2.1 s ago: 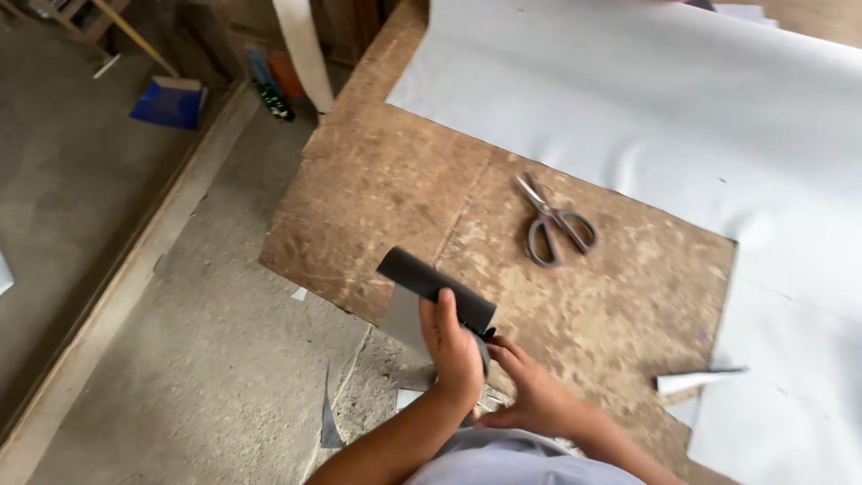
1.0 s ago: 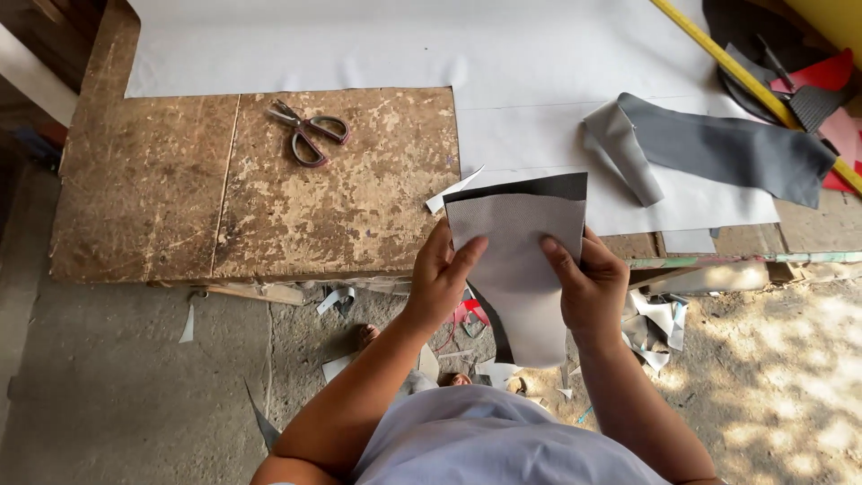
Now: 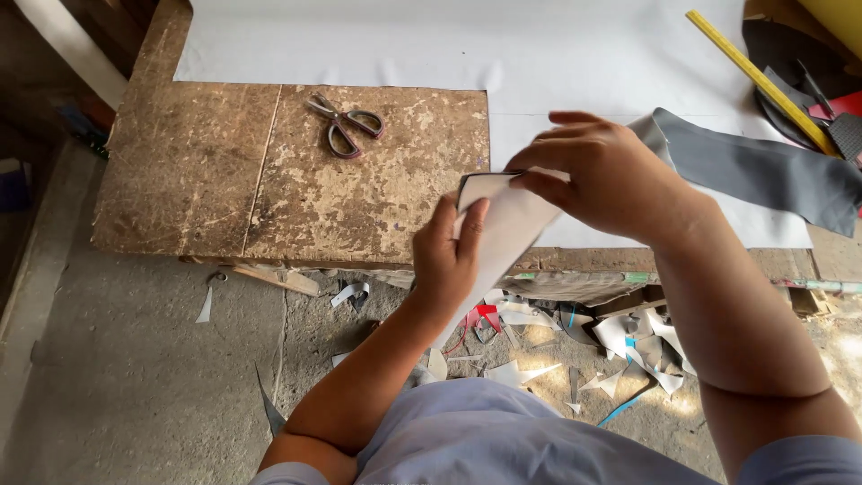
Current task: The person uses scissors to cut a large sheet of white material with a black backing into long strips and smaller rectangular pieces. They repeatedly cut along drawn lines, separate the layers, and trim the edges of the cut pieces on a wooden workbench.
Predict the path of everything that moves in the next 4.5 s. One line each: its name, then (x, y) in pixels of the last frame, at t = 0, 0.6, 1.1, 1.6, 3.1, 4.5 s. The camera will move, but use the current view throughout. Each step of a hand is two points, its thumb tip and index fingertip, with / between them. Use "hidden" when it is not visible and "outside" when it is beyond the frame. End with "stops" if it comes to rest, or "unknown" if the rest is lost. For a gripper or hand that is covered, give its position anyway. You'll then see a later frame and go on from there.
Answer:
scissors with dark red handles: (343, 124) (343, 124) (343, 124) (343, 124) (448, 274) (400, 240)
long folded white strip with black backing: (496, 236) (310, 136) (164, 40) (233, 147) (263, 173) (262, 175)
left hand: (481, 209)/(480, 208) (326, 171)/(328, 184) (89, 30)/(103, 28) (297, 223)/(292, 224) (374, 256)/(371, 246) (374, 256)/(371, 244)
right hand: (512, 180)/(508, 176) outside (246, 79)/(238, 78) (358, 215)/(355, 215) (436, 283)/(440, 277) (376, 237)/(392, 248)

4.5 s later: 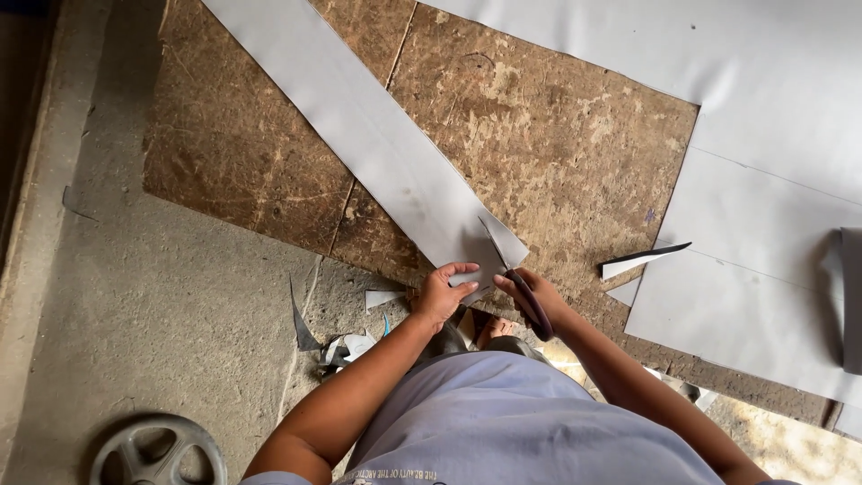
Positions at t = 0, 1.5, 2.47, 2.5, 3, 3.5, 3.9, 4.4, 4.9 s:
scissors with dark red handles: (519, 286) (500, 253) (487, 228) (485, 226) (468, 200) (452, 173) (518, 169) stops
long folded white strip with black backing: (364, 135) (360, 128) (367, 145) (366, 145) (364, 145) (356, 135) (310, 80) (363, 86) (561, 274)
long dark gray strip with white reverse: (851, 299) (851, 299) (851, 299) (851, 299) (851, 299) (851, 299) (851, 299) (851, 299) outside
left hand: (477, 284)/(475, 264) (455, 280)/(448, 256) (455, 281)/(449, 257) (455, 282)/(449, 257) (449, 284)/(446, 258) (439, 285)/(440, 257) (365, 238)/(372, 210) (436, 180)/(436, 198) (621, 299)/(615, 305)
right hand: (494, 278)/(504, 287) (476, 245)/(491, 259) (460, 225)/(478, 230) (458, 223)/(476, 227) (441, 200)/(463, 203) (429, 167)/(448, 175) (544, 202)/(567, 184) (760, 311)/(781, 317) (821, 298)/(824, 296)

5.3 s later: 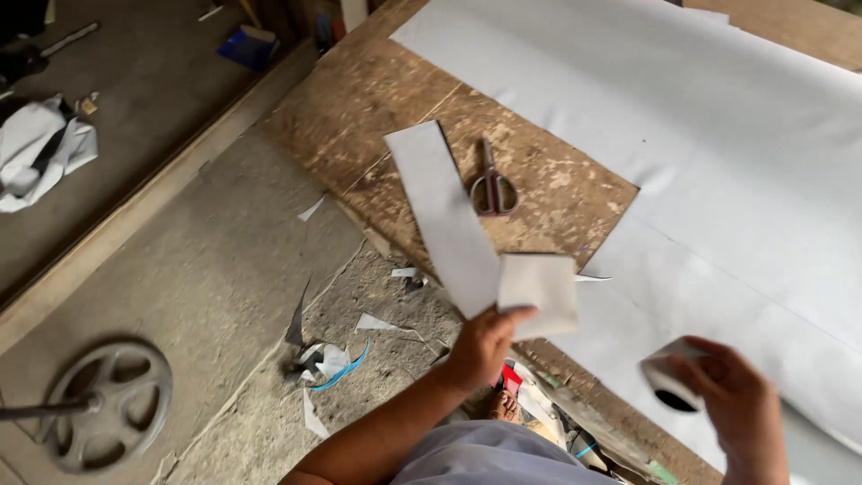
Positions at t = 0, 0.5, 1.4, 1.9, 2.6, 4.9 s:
long folded white strip with black backing: (465, 249) (355, 399) outside outside outside hidden
long dark gray strip with white reverse: (700, 380) outside outside outside outside hidden
left hand: (509, 322)/(531, 307) outside outside outside outside outside/(797, 475)
right hand: (679, 364)/(688, 340) outside outside outside outside unknown

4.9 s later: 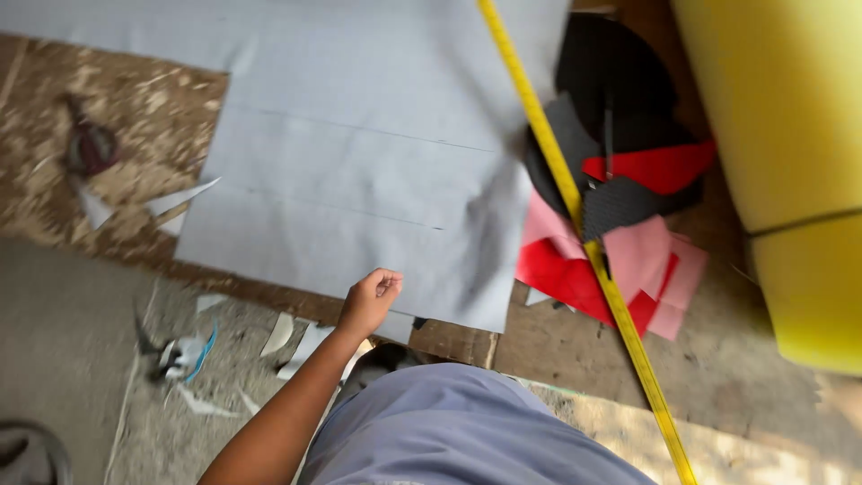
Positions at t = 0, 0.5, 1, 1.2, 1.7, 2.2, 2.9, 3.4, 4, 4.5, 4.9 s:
scissors with dark red handles: (88, 140) (88, 140) (88, 140) (94, 136) (149, 151) (468, 337) (455, 384) (459, 375) (475, 323) (481, 289) (483, 259)
large white sheet with black backing: (350, 94) (350, 94) (350, 94) (350, 94) (350, 94) (350, 94) (353, 108) (346, 110) (342, 114) (333, 108) (339, 113)
left hand: (400, 288)/(401, 280) (345, 275)/(349, 266) (142, 178)/(136, 169) (115, 151)/(97, 152) (160, 163)/(169, 162) (441, 348)/(455, 329) (465, 316)/(465, 319) (463, 319)/(463, 321) (458, 322)/(456, 323) stops

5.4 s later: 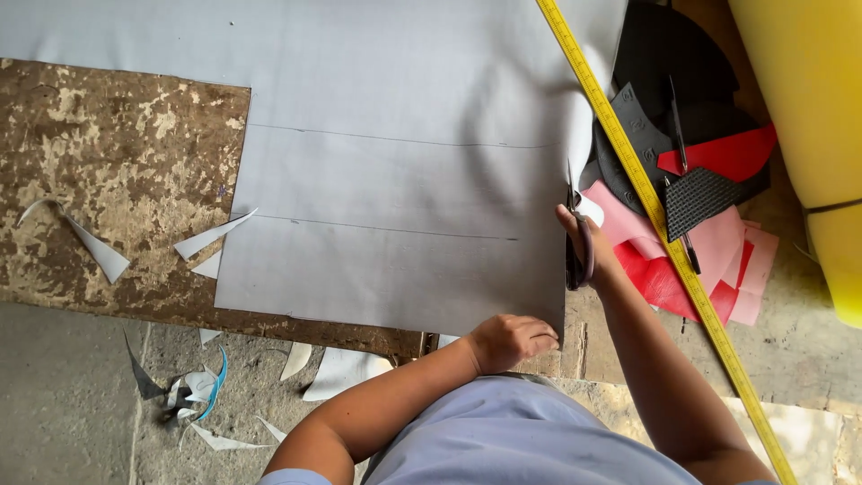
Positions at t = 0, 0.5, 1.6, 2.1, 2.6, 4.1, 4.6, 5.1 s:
scissors with dark red handles: (575, 229) (572, 213) (629, 181) (608, 170) (568, 170) (387, 159) (315, 151) (235, 129)
large white sheet with black backing: (391, 108) (396, 112) (420, 136) (419, 131) (418, 124) (376, 81) (368, 93) (356, 111)
left hand: (554, 343)/(548, 345) (536, 303)/(546, 295) (532, 341)/(535, 297) (538, 342)/(542, 300) (540, 345)/(546, 304) (531, 364)/(553, 321) unknown
right hand: (551, 206)/(557, 227) (561, 190)/(565, 219) (604, 196)/(619, 199) (586, 189)/(594, 192) (544, 185)/(563, 186) (368, 177)/(392, 169) (293, 169)/(320, 160) (223, 142)/(251, 144)

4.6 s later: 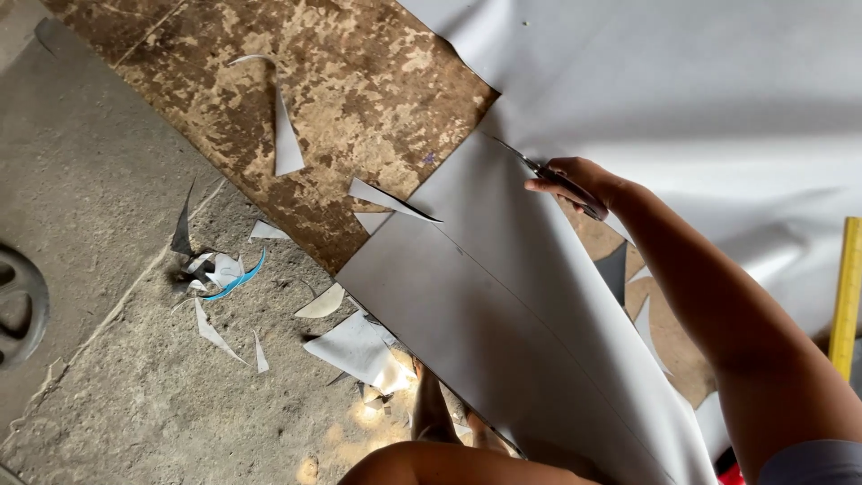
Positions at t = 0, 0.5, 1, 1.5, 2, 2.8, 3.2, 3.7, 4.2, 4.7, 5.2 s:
scissors with dark red handles: (555, 181) (550, 136) (861, 378) (693, 479) (520, 386) (478, 394) (473, 366) (466, 367) (466, 356) (473, 327) (478, 291)
large white sheet with black backing: (673, 166) (692, 183) stops
white rectangular piece with a drawn center line: hidden hidden (547, 388) (566, 133) (536, 126) (512, 187) (511, 186) (510, 193) (504, 191) (500, 185) (490, 188)
right hand: (527, 186)/(545, 188) (531, 140)/(546, 156) outside/(815, 357) (679, 462)/(668, 461) (508, 371)/(502, 388) (469, 367)/(457, 378) (466, 342)/(458, 352) (464, 339)/(457, 355) (464, 321)/(458, 340) (467, 295)/(464, 315) (468, 258)/(466, 284)

